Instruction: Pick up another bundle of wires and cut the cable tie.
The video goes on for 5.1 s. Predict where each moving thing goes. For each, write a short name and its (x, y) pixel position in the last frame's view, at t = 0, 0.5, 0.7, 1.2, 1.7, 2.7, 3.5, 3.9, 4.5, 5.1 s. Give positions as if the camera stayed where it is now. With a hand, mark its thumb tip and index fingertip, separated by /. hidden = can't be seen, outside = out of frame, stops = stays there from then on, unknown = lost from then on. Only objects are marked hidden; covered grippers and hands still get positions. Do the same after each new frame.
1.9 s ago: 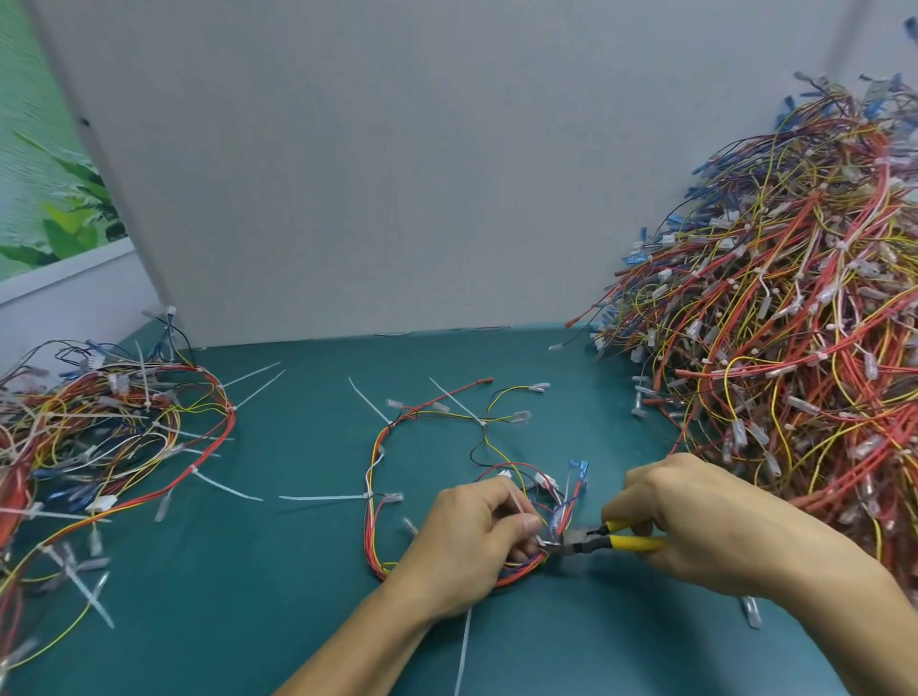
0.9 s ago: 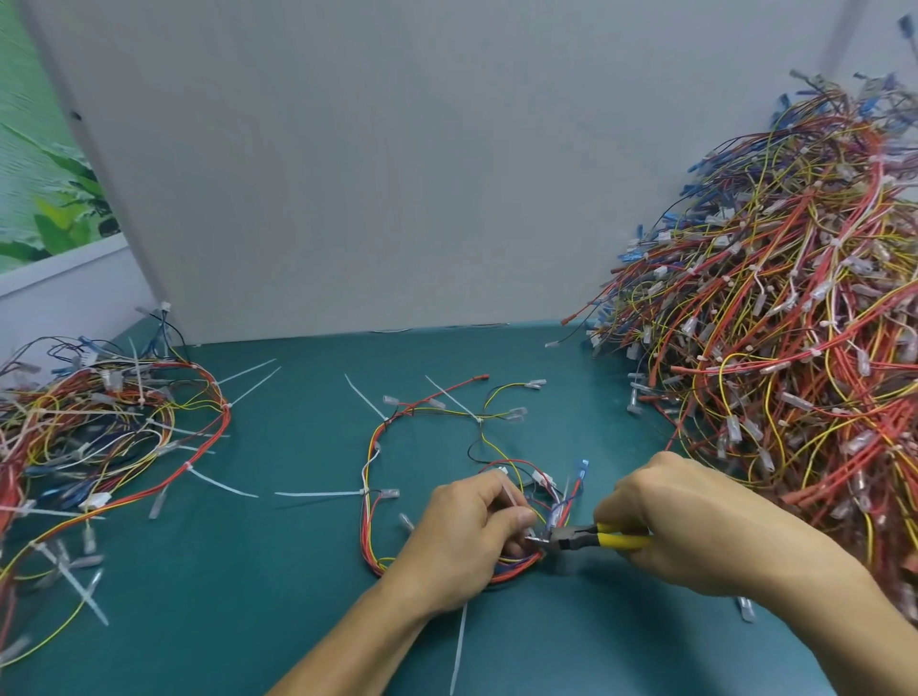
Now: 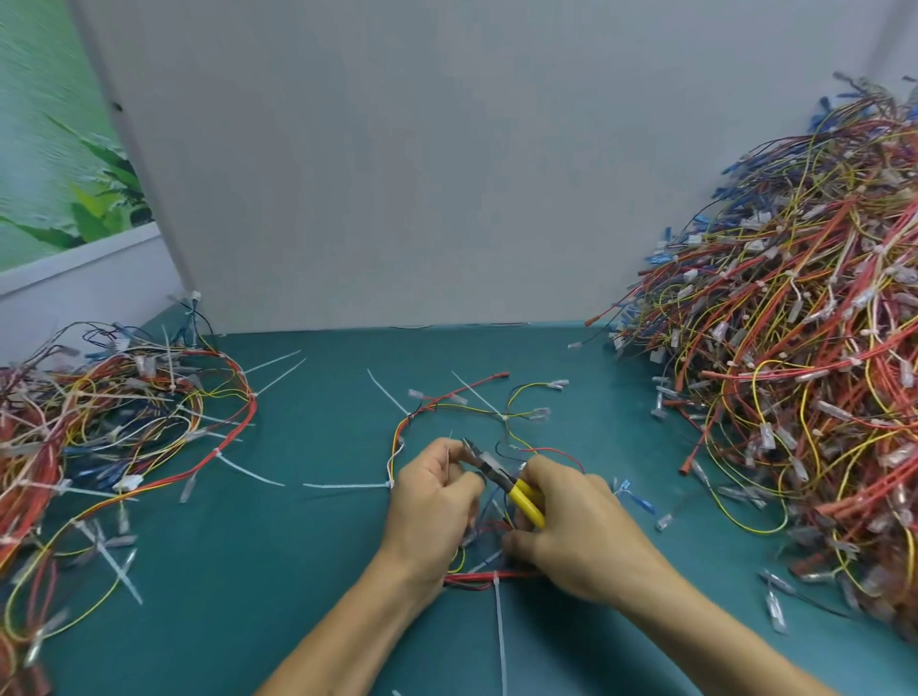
yellow-handled cutting pliers: (512, 488) (549, 469) (512, 497) (550, 469) (508, 499) (553, 456) (594, 514) (581, 530) (569, 532) (570, 532)
red and yellow wire harness: (485, 531) (496, 533) (492, 533) (504, 527) (496, 525) (512, 526) (502, 534) (499, 532) stops
left hand: (470, 481)/(480, 468) (484, 494)/(489, 491) (489, 495)/(494, 483) (502, 515)/(531, 508) (520, 518)/(519, 517) (517, 521)/(542, 502) (521, 503)/(524, 500) (519, 487)/(517, 498) (520, 480)/(520, 496) (503, 466)/(504, 481)
right hand: (505, 533)/(531, 508) (529, 515)/(562, 498) (505, 522)/(536, 501) (521, 523)/(542, 505) (514, 531)/(527, 506) (514, 494)/(538, 493) (611, 533)/(628, 540) (604, 548)/(604, 537) (579, 530)/(576, 508) (591, 537)/(593, 530)

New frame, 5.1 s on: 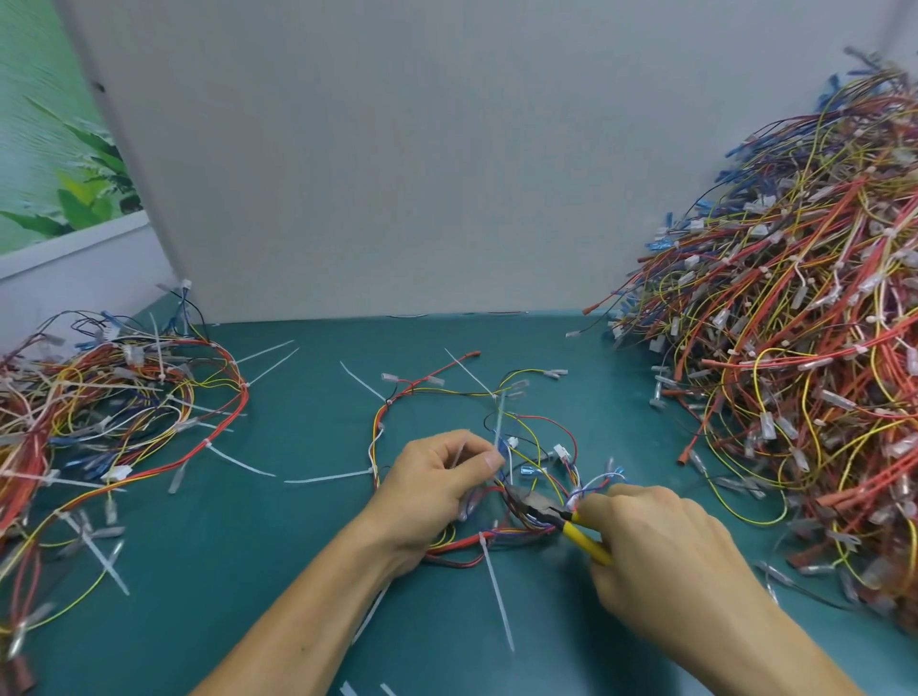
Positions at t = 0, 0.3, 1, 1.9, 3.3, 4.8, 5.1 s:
yellow-handled cutting pliers: (564, 524) (572, 461) (526, 464) (559, 463) (553, 510) (551, 498) (554, 516)
red and yellow wire harness: (485, 524) (488, 516) (488, 509) (498, 500) (486, 504) (477, 513) (482, 523)
bunch of white cable tie tails: (498, 431) (438, 414) hidden (479, 475) (476, 473) (431, 516) (443, 519)
left hand: (496, 456)/(497, 472) (454, 432)/(459, 423) (472, 511)/(496, 505) (490, 498)/(488, 498) (487, 488)/(487, 492) (453, 535)/(461, 506) (464, 540)/(483, 504)
right hand: (585, 529)/(587, 522) (564, 494)/(576, 498) (512, 506)/(547, 490) (551, 493)/(552, 452) (553, 497)/(555, 477) (583, 530)/(571, 497) (591, 541)/(581, 503)

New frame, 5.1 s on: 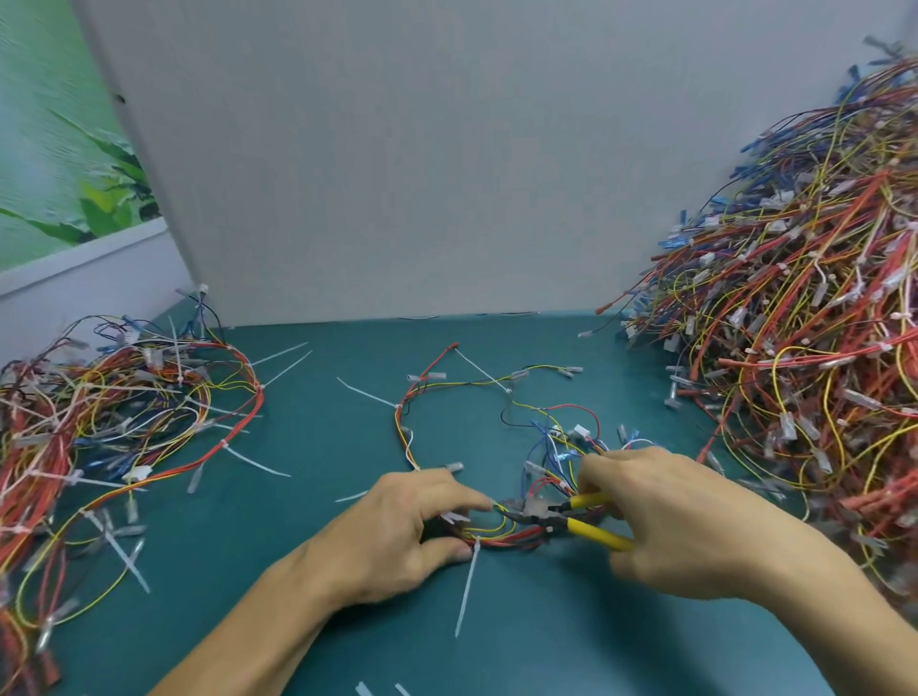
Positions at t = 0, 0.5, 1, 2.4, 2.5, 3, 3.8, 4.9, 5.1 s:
yellow-handled cutting pliers: (568, 517) (580, 508) (580, 505) (566, 535) (564, 534) (552, 537) (550, 542) (572, 496) (567, 519)
red and yellow wire harness: (495, 524) (503, 525) (507, 521) (499, 521) (498, 521) (496, 521) (496, 522) (516, 514) (517, 536)
bunch of white cable tie tails: (456, 519) (461, 551) (474, 571) (480, 484) (479, 484) (481, 484) (475, 484) (446, 517) (463, 546)
left hand: (478, 541)/(496, 505) (465, 548)/(499, 545) (453, 554)/(515, 547) (493, 495)/(486, 508) (493, 495)/(487, 509) (493, 496)/(489, 508) (486, 494)/(483, 510) (450, 521)/(478, 498) (469, 516)/(490, 529)
right hand: (606, 543)/(595, 504) (609, 534)/(598, 495) (606, 530)/(598, 493) (590, 555)/(583, 528) (586, 551)/(579, 525) (575, 554)/(579, 534) (572, 546)/(587, 538) (576, 552)/(576, 523) (575, 573)/(578, 546)

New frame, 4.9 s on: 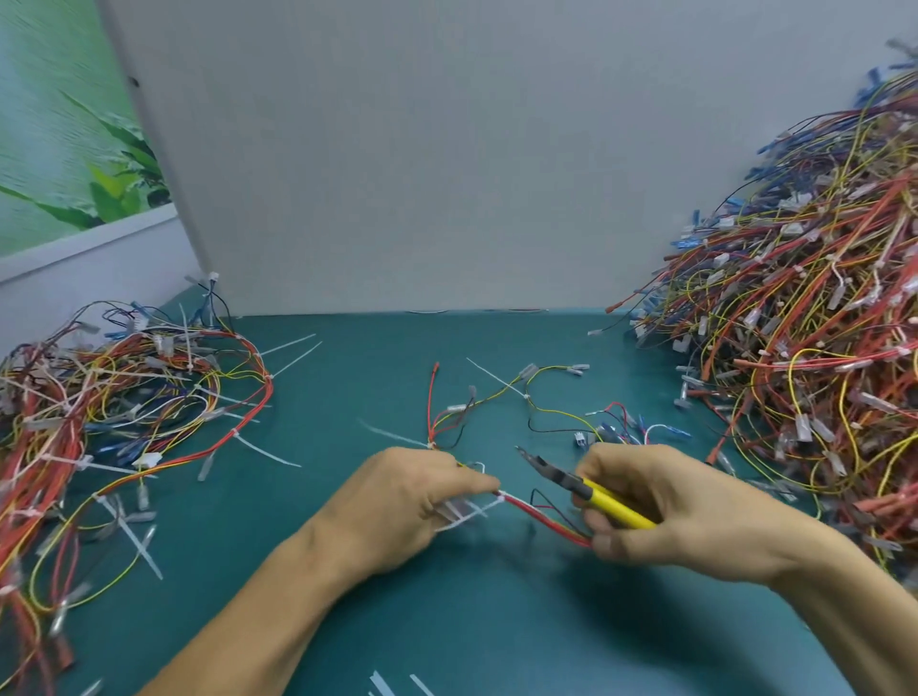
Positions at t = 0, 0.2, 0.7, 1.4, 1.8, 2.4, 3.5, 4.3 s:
yellow-handled cutting pliers: (590, 492) (584, 516) (573, 526) (571, 541) (562, 545) (559, 548) (453, 475) (541, 485)
red and yellow wire harness: (531, 509) (532, 531) (528, 548) (527, 547) (528, 551) (529, 554) (581, 511) (570, 551)
bunch of white cable tie tails: (459, 511) (477, 540) (469, 502) (479, 495) (480, 496) (481, 498) (353, 417) (436, 477)
left hand: (463, 515)/(491, 492) (483, 511)/(503, 524) (499, 521)/(488, 537) (500, 503)/(467, 524) (499, 503)/(460, 519) (498, 504)/(458, 520) (380, 395)/(383, 380) (458, 496)/(468, 500)
right hand: (592, 549)/(593, 520) (591, 569)/(595, 542) (587, 572)/(578, 548) (587, 553)/(602, 544) (582, 558)/(585, 550) (580, 549)/(587, 541) (432, 515)/(477, 486) (534, 546)/(537, 517)

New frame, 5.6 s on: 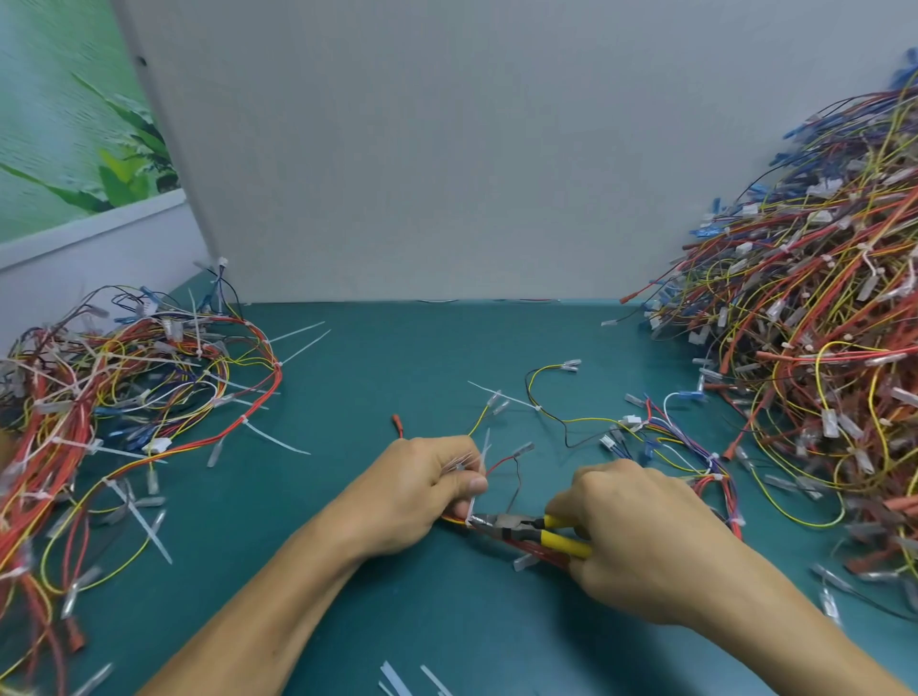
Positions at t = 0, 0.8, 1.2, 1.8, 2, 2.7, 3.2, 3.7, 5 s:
yellow-handled cutting pliers: (542, 531) (539, 530) (530, 528) (526, 536) (536, 568) (532, 393) (537, 386) (533, 466) (570, 498)
red and yellow wire harness: (552, 552) (550, 553) (542, 551) (544, 556) (543, 593) (552, 592) (564, 592) stops
bunch of white cable tie tails: (459, 465) (457, 465) (457, 465) (458, 464) (434, 435) (417, 460) (405, 412) (461, 473) (454, 467)
left hand: (480, 473)/(476, 490) (478, 473)/(474, 493) (478, 475)/(471, 493) (476, 476)/(469, 493) (450, 443)/(444, 461) (426, 458)/(434, 436) (463, 426)/(452, 417) (498, 485)/(507, 456) (482, 485)/(481, 495)
right hand: (552, 535)/(576, 529) (550, 532)/(581, 528) (547, 529)/(566, 523) (514, 540)/(549, 525) (532, 587)/(572, 574) (553, 407)/(553, 399) (544, 412)/(549, 409) (532, 493)/(526, 482) (598, 487)/(584, 485)

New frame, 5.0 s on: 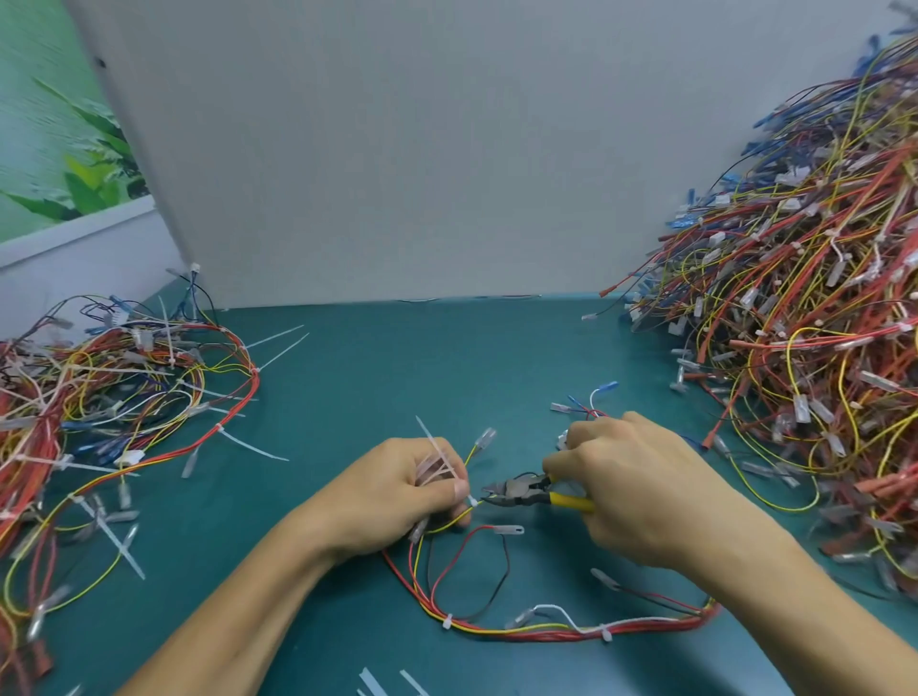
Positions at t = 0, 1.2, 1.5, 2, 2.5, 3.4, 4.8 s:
yellow-handled cutting pliers: (549, 494) (544, 507) (536, 511) (534, 512) (540, 463) (679, 396) (662, 535)
red and yellow wire harness: (545, 591) (544, 594) (545, 595) (546, 596) (552, 597) (574, 612) (572, 596)
bunch of white cable tie tails: (435, 468) (445, 477) (447, 479) (447, 480) (389, 425) (449, 672) (449, 672)
left hand: (461, 485)/(460, 495) (468, 497)/(468, 509) (469, 499)/(469, 511) (471, 497)/(472, 521) (412, 434)/(424, 458) (431, 520)/(341, 533) (425, 530)/(410, 517)
right hand: (576, 482)/(562, 481) (568, 494)/(559, 506) (564, 499)/(557, 509) (569, 500)/(556, 507) (549, 468)/(527, 454) (685, 416)/(707, 406) (629, 481)/(628, 461)

